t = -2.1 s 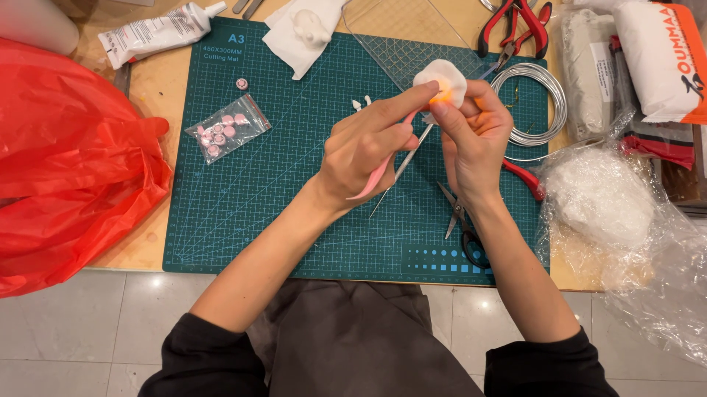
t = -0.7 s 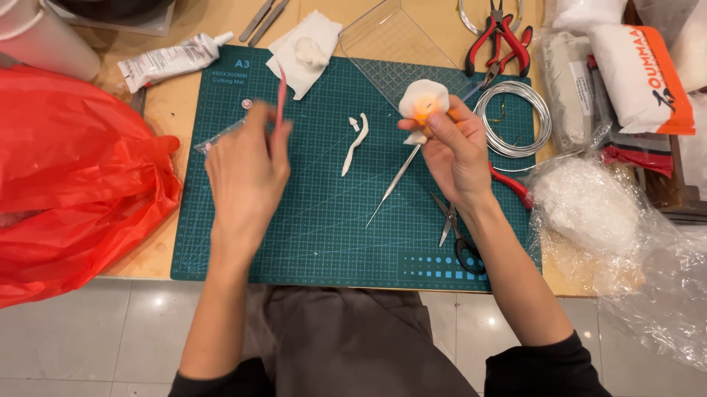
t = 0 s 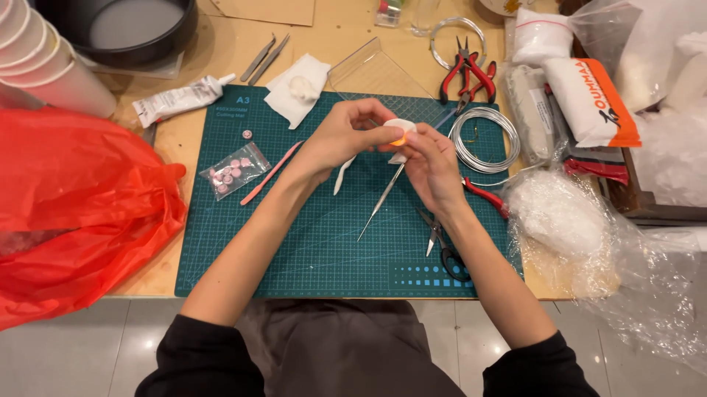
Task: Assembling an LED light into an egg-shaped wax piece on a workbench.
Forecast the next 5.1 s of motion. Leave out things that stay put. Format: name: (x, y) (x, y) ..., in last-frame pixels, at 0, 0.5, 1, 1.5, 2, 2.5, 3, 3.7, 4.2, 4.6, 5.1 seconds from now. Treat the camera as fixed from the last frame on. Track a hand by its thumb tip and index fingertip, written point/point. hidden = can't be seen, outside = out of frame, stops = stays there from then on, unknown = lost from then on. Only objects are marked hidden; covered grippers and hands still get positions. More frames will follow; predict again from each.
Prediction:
white egg-shaped wax piece with glowing LED: (400, 131) (391, 130) (386, 142) (389, 146) (384, 144) (383, 153) (387, 133) (385, 146) (384, 158) (382, 164) (382, 141)
left hand: (399, 131)/(399, 127) (378, 120)/(382, 125) (380, 125)/(384, 131) (380, 128)/(387, 133) (376, 126)/(386, 130) (379, 136)/(386, 136) (373, 121)/(381, 124) (374, 130)/(382, 132) (377, 138)/(383, 145) (378, 144)/(384, 151) (372, 121)/(381, 133)
right hand: (413, 133)/(398, 130) (402, 141)/(394, 124) (399, 145)/(390, 131) (404, 140)/(394, 134) (398, 143)/(387, 139) (396, 148)/(387, 147) (397, 142)/(387, 131) (400, 146)/(392, 134) (396, 153)/(393, 134) (394, 156)/(390, 134) (397, 144)/(386, 139)

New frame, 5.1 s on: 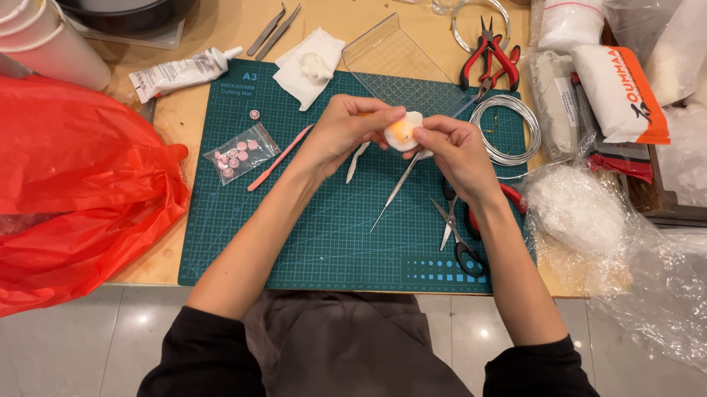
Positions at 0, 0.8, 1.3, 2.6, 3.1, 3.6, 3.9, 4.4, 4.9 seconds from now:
white egg-shaped wax piece with glowing LED: (403, 130) (407, 129) (415, 113) (412, 130) (407, 124) (413, 121) (409, 122) (406, 123) (410, 128)
left hand: (396, 108)/(403, 121) (403, 112)/(410, 109) (405, 117)/(411, 99) (400, 127)/(414, 114) (397, 125)/(411, 114) (404, 122)/(406, 106) (408, 123)/(408, 109) (405, 123)/(404, 99) (409, 130)/(408, 98)
right hand: (419, 134)/(407, 128) (422, 131)/(410, 128) (432, 122)/(416, 110) (424, 132)/(424, 108) (425, 130)/(442, 108) (419, 129)/(417, 116) (419, 129)/(416, 118) (416, 132)/(411, 116) (417, 135)/(414, 121)

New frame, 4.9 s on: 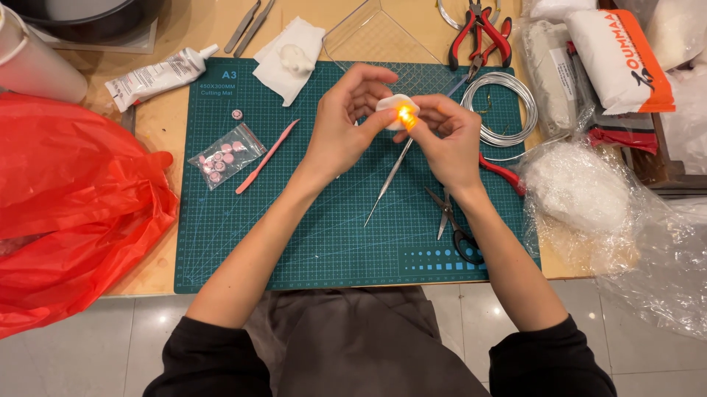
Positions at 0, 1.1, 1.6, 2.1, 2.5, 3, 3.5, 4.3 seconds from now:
white egg-shaped wax piece with glowing LED: (399, 111) (396, 108) (399, 108) (403, 110) (405, 110) (411, 105) stops
left hand: (397, 113)/(394, 80) (393, 109)/(387, 71) (393, 109)/(387, 73) (395, 110)/(396, 77) (397, 109)/(398, 79) (402, 110)/(404, 86) (404, 116)/(408, 88) (401, 112)/(407, 91)
right hand: (407, 118)/(403, 103) (406, 115)/(403, 102) (408, 114)/(406, 99) (411, 115)/(410, 102) (412, 115)/(412, 103) (417, 115)/(418, 91) (417, 116)/(421, 92) (421, 111)/(425, 87)

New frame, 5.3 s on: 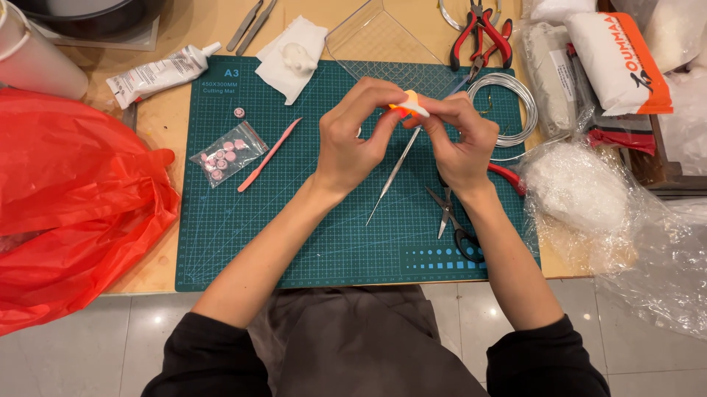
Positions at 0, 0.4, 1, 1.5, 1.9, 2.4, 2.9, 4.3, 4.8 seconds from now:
left hand: (400, 109)/(400, 94) (404, 110)/(404, 98) (401, 102)/(402, 95) (402, 106)/(405, 95) (393, 101)/(398, 87) (397, 101)/(395, 89) (401, 111)/(401, 103) (418, 123)/(415, 104) (412, 119)/(409, 105)
right hand: (419, 112)/(422, 100) (422, 112)/(426, 94) (422, 110)/(425, 99) (424, 109)/(428, 97) (433, 108)/(424, 95) (419, 113)/(407, 90) (418, 120)/(414, 99) (428, 111)/(429, 92) (425, 111)/(428, 92)

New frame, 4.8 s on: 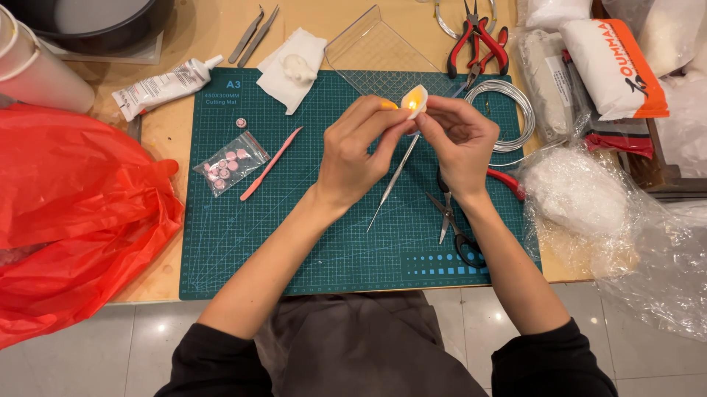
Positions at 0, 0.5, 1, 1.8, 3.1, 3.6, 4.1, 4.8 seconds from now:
white egg-shaped wax piece with glowing LED: (414, 101) (413, 103) (411, 103) (407, 105) (399, 114) (408, 113) (416, 119) (398, 130)
left hand: (409, 125)/(405, 111) (412, 122)/(403, 97) (407, 119)/(404, 101) (399, 114)/(400, 102) (391, 101)/(390, 87) (420, 140)/(415, 91) (401, 122)/(411, 99) (394, 111)/(398, 113)
right hand: (422, 117)/(425, 98) (421, 117)/(423, 99) (416, 118)/(420, 102) (406, 121)/(411, 102) (406, 127)/(412, 108) (420, 123)/(424, 102) (423, 126)/(417, 105) (408, 136)/(402, 117)

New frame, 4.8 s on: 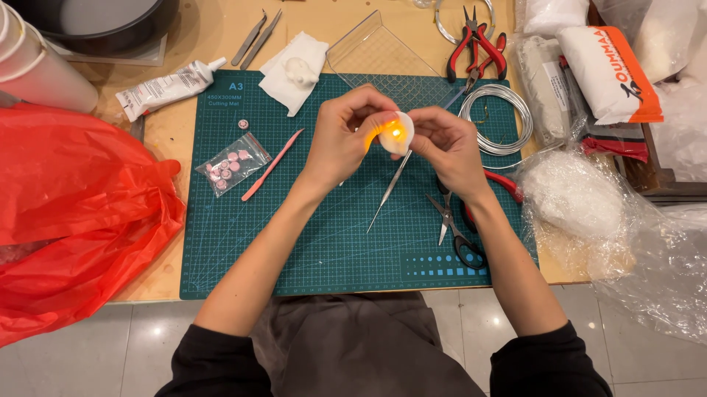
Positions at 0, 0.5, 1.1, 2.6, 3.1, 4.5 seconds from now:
white egg-shaped wax piece with glowing LED: (397, 132) (395, 129) (410, 106) (402, 110) (407, 114) (410, 110)
left hand: (393, 113)/(397, 116) (397, 113)/(400, 104) (399, 118)/(399, 110) (396, 115)/(391, 106) (404, 124)/(400, 105) (401, 119)/(400, 104)
right hand: (407, 138)/(401, 119) (407, 135)/(400, 117) (416, 120)/(414, 108) (414, 115)/(401, 112) (429, 106)/(400, 115) (436, 99)/(403, 100)

